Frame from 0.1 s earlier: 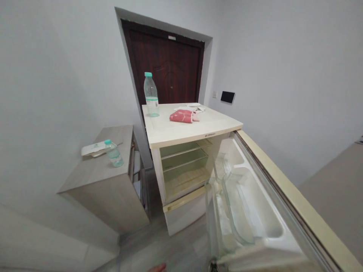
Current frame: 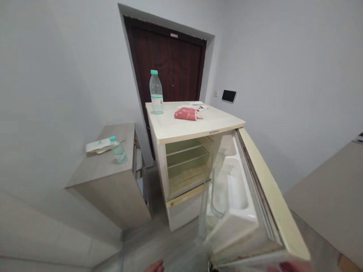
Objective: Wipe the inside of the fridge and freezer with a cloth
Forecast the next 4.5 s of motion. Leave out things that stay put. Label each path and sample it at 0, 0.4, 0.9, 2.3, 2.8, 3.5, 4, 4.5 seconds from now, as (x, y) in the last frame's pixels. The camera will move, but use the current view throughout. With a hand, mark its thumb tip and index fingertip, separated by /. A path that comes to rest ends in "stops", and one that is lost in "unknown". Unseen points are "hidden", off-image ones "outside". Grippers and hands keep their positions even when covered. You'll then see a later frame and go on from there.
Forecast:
small cream freezer door with ribbed lining: (184, 212) (184, 212) (184, 212) (181, 207) (187, 213) (197, 222) (228, 263) outside
white cleaning cloth: hidden (241, 270) outside (188, 212) (191, 220) (195, 233) (231, 262) outside

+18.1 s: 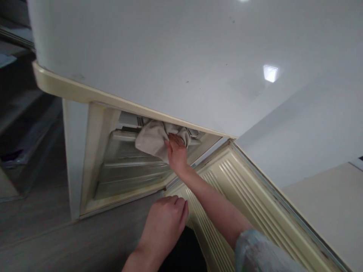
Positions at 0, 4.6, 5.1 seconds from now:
translucent white freezer drawer: (133, 148) (156, 173) (160, 174)
left hand: (181, 202)/(182, 213) (185, 186)/(186, 190) (184, 190)/(184, 194)

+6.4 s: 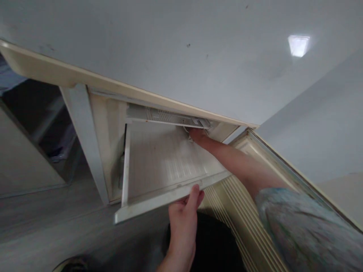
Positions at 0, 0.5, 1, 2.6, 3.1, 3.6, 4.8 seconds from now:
white cleaning cloth: (188, 134) hidden hidden (200, 180) (219, 128) (194, 167) hidden
translucent white freezer drawer: (167, 166) (165, 167) (166, 165) (211, 144) stops
left hand: (197, 184)/(198, 186) (198, 184)/(202, 188) (198, 182)/(196, 182) (199, 174)/(191, 169) (223, 133)/(221, 125) (190, 167)/(194, 164) (174, 153)/(177, 151)

